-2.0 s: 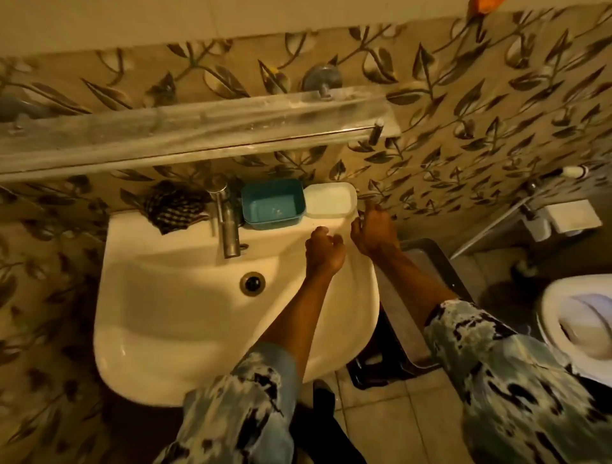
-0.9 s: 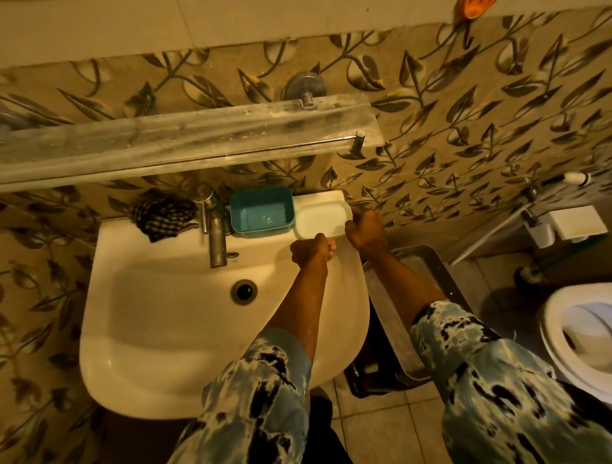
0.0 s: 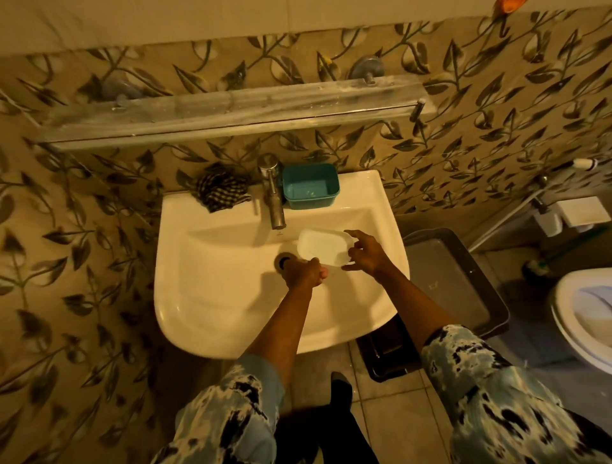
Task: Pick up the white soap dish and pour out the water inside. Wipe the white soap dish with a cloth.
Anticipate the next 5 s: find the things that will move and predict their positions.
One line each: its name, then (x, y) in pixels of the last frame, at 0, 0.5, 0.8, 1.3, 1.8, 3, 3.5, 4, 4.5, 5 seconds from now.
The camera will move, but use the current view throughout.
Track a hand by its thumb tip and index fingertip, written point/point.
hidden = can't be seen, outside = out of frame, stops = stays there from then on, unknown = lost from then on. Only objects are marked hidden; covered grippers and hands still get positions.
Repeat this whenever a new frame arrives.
white soap dish: (325, 247) (316, 259) (314, 267) (301, 280) (308, 264) (331, 253) (325, 251) (328, 266) (309, 259) (321, 267)
checkered cloth: (221, 188) (221, 188) (221, 188) (221, 188) (221, 188) (221, 188) (232, 190) (220, 203) (267, 272) (310, 263)
left hand: (315, 260)/(318, 267) (273, 279)/(276, 288) (254, 281)/(257, 291) (250, 279)/(253, 285) (246, 267)/(249, 274) (222, 206)/(207, 197) (232, 207)/(210, 178) (224, 199)/(212, 191) (268, 242)/(270, 248) (313, 266)/(311, 263)
right hand: (348, 252)/(346, 234) (337, 265)/(334, 247) (335, 273)/(329, 252) (321, 278)/(312, 263) (321, 269)/(320, 252) (348, 260)/(357, 248) (348, 248)/(346, 247) (342, 243)/(335, 246) (334, 242)/(316, 246) (330, 248)/(306, 254)

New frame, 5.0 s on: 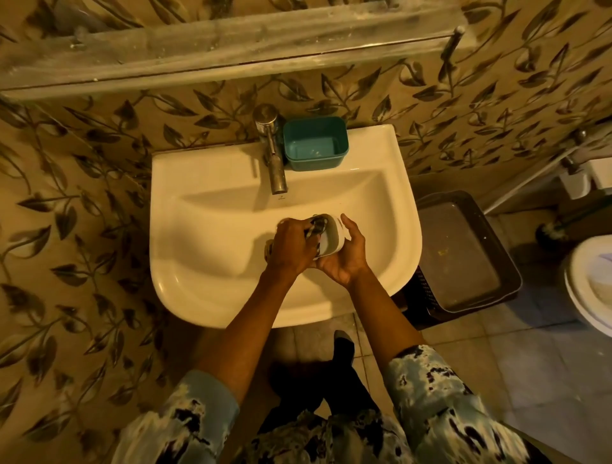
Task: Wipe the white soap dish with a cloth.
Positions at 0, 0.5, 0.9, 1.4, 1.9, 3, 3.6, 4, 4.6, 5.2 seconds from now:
white soap dish: (326, 236) (341, 240) (339, 247) (333, 239) (342, 240) (352, 232) (355, 211) (343, 228) (336, 241) (358, 220)
checkered cloth: (314, 232) (332, 231) (307, 253) (322, 244) (334, 225) (329, 240) (334, 237) (323, 232) (306, 232) (333, 234)
left hand: (317, 235)/(315, 232) (336, 236)/(341, 240) (310, 271)/(323, 260) (323, 247)/(310, 233) (339, 213)/(337, 213) (327, 216)/(320, 222) (357, 218)/(359, 217) (323, 229)/(323, 221) (304, 208)/(308, 208) (321, 243)/(328, 232)
right hand: (336, 216)/(309, 222) (341, 220)/(316, 224) (346, 225)/(322, 227) (338, 214)/(314, 229) (348, 211)/(320, 221) (351, 213)/(333, 216) (361, 191)/(338, 196) (353, 205)/(326, 212) (345, 204)/(331, 217) (369, 192)/(355, 198)

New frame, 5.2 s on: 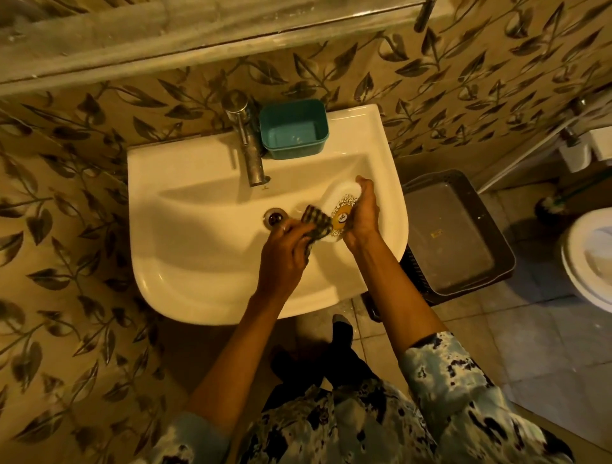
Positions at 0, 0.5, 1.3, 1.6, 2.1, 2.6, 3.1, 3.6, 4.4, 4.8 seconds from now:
white soap dish: (340, 209) (332, 216) (321, 219) (313, 212) (288, 213) (296, 220) (319, 223) (343, 225) (334, 230) (345, 245)
checkered cloth: (315, 225) (313, 213) (282, 241) (304, 241) (309, 218) (310, 229) (327, 237) (333, 218) (317, 231) (350, 218)
left hand: (301, 235)/(309, 224) (302, 199)/(309, 194) (272, 219)/(279, 215) (290, 230)/(288, 228) (315, 232)/(314, 222) (308, 248)/(310, 234) (340, 201)/(335, 207) (336, 219)/(339, 213) (332, 199)/(336, 203) (339, 241)/(354, 224)
right hand: (350, 179)/(337, 186) (339, 183)/(325, 196) (354, 210)/(332, 208) (342, 213)/(321, 206) (319, 217)/(304, 216) (319, 232)/(306, 226) (346, 210)/(324, 212) (348, 206)/(333, 212) (355, 195)/(332, 204) (369, 197)/(338, 209)

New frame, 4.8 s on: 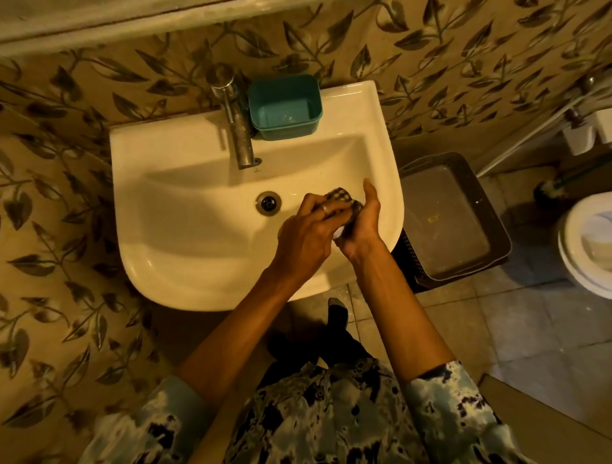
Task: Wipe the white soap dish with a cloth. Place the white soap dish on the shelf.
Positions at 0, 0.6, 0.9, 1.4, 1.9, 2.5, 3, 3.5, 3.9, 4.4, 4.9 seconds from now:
white soap dish: (338, 231) (322, 210) (308, 221) (236, 216) (232, 197) (105, 44) outside outside outside stops
checkered cloth: (343, 203) (263, 223) (219, 213) (154, 150) (166, 128) (173, 130) stops
left hand: (331, 227)/(347, 209) (254, 206)/(264, 197) (209, 197)/(207, 187) (124, 119)/(122, 115) (202, 139)/(213, 126) (53, 85)/(34, 63) outside outside outside (192, 196)/(195, 200) (205, 198)/(202, 193)
right hand: (364, 180)/(331, 193) (344, 182)/(329, 185) (318, 196)/(311, 204) (230, 214)/(228, 215) (241, 207)/(239, 207) (152, 45)/(121, 12) outside outside outside (323, 133)/(334, 128) (306, 102)/(323, 103)

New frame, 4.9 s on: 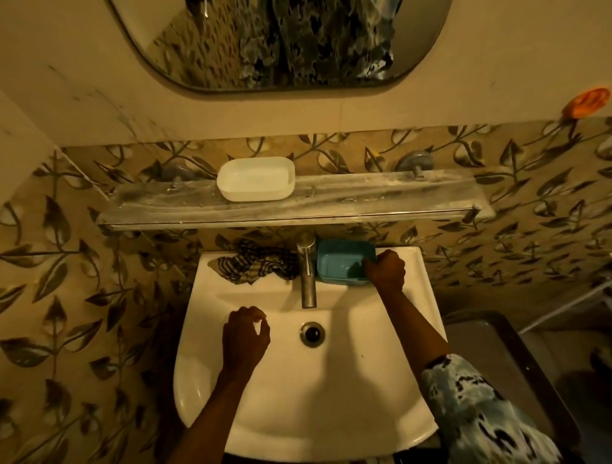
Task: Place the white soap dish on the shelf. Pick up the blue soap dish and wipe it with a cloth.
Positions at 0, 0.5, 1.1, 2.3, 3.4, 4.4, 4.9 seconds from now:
blue soap dish: (345, 262) (372, 292) (362, 335) (373, 378) (385, 408) (381, 337) (381, 347)
checkered cloth: (253, 264) (261, 262) (255, 319) (318, 385) (402, 412) (386, 389) (321, 340)
left hand: (264, 326)/(263, 321) (274, 288)/(265, 257) (238, 289)/(246, 287) (362, 390)/(350, 357) (388, 408)/(404, 399) (398, 367)/(408, 361) (348, 356)/(356, 331)
right hand: (364, 259)/(377, 260) (398, 286)/(402, 280) (384, 315)/(378, 317) (392, 346)/(388, 338) (381, 351)/(376, 362) (413, 314)/(403, 307) (386, 315)/(380, 313)

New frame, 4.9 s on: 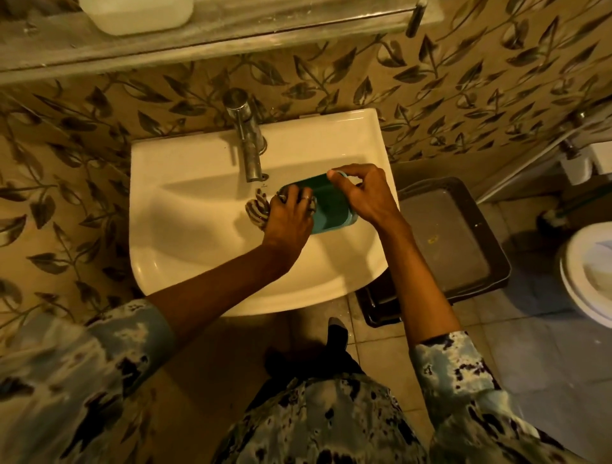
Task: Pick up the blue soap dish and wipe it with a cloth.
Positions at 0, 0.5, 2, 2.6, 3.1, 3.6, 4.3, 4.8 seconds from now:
blue soap dish: (323, 202) (324, 195) (330, 165) (329, 195) (304, 195) (318, 202) (305, 203) (291, 209)
checkered cloth: (266, 208) (290, 239) (311, 218) (308, 178) (317, 259) (260, 236) (265, 215) (255, 221)
left hand: (298, 222)/(305, 198) (311, 214)/(310, 225) (320, 185)/(322, 182) (295, 155)/(313, 155) (337, 232)/(341, 233) (271, 207)/(278, 213) (282, 205)/(276, 192) (243, 186)/(258, 194)
right hand: (329, 171)/(327, 176) (337, 166)/(333, 164) (368, 136)/(348, 136) (349, 165)/(333, 166) (341, 163)/(324, 172) (346, 170)/(335, 178) (330, 210)/(312, 215) (314, 210)/(301, 217)

